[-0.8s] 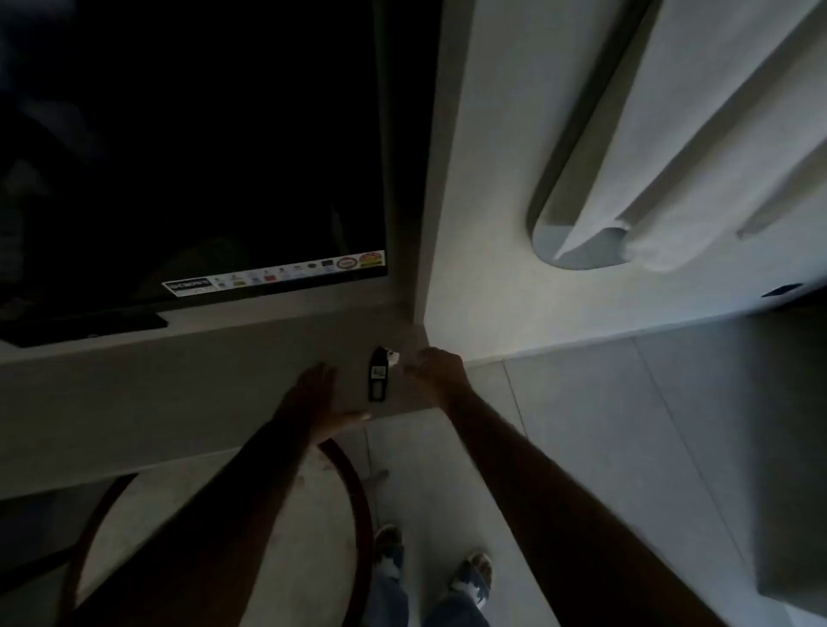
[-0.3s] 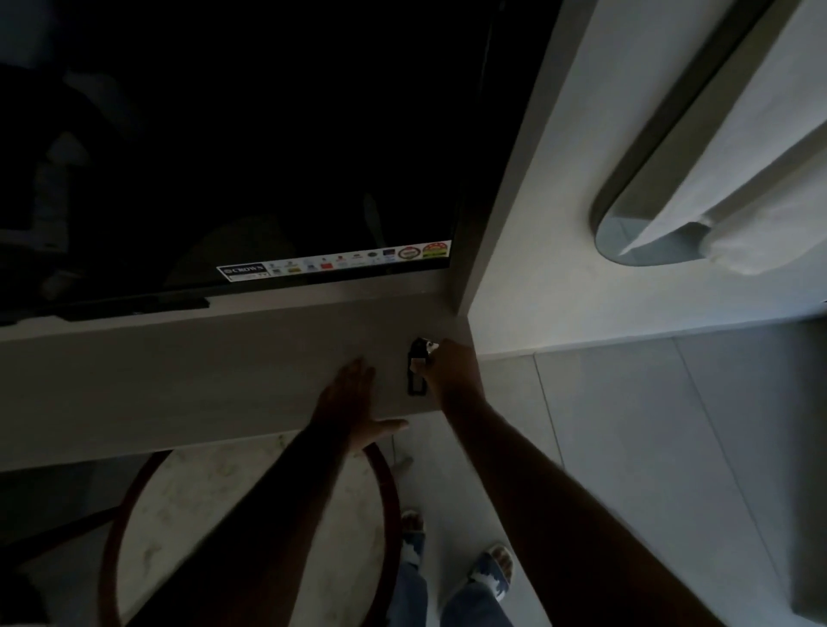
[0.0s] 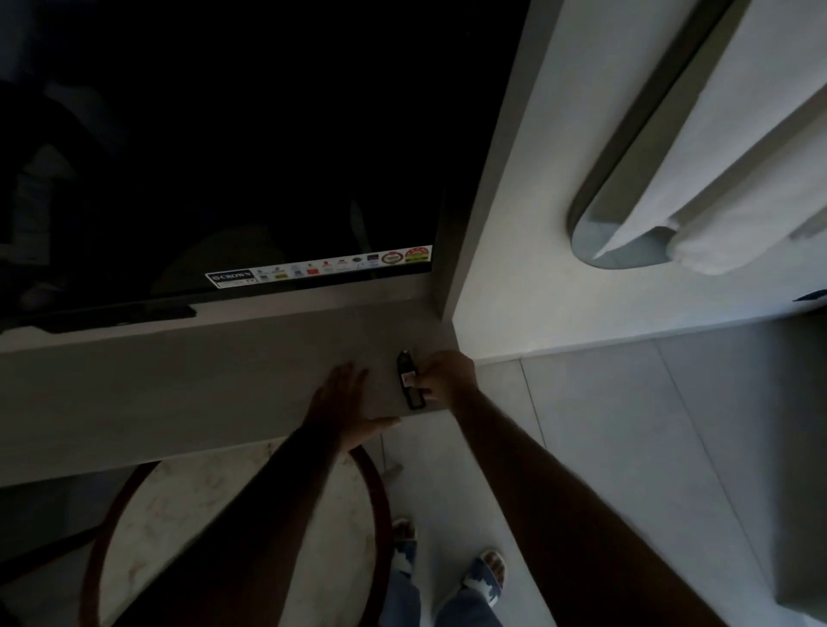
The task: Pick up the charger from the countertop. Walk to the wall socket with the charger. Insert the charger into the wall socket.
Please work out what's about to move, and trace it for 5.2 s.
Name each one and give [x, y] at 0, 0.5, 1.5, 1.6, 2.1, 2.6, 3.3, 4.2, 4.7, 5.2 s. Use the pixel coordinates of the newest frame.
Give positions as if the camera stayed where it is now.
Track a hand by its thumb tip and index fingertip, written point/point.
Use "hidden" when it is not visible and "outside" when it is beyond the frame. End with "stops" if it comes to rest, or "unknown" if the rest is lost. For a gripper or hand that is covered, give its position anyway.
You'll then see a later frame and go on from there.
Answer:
black key fob with white label and keys: [410, 379] [553, 358] outside outside outside outside outside outside outside outside
left hand: [399, 418]/[363, 363] [516, 416]/[474, 349] outside outside outside outside outside outside outside outside
right hand: [406, 391]/[420, 382] [546, 369]/[564, 359] outside outside outside outside outside outside outside outside

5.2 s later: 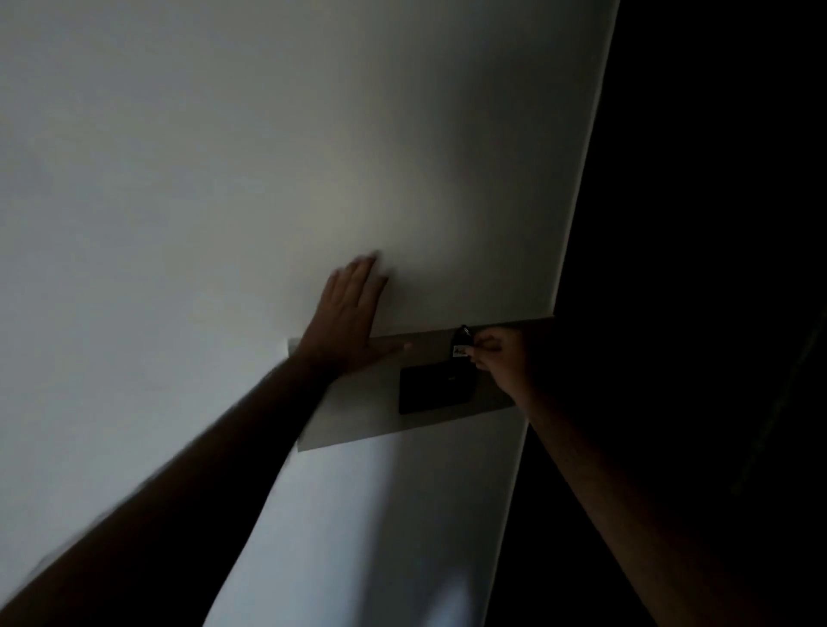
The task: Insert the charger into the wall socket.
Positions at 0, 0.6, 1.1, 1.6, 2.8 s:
black key fob with white label and keys: [461, 350] [456, 356] [453, 364] [454, 366] [457, 370]
right hand: [471, 353]/[474, 346] [463, 360]/[468, 351] [459, 367]/[464, 357] [462, 370]/[456, 345] [459, 361]/[453, 344]

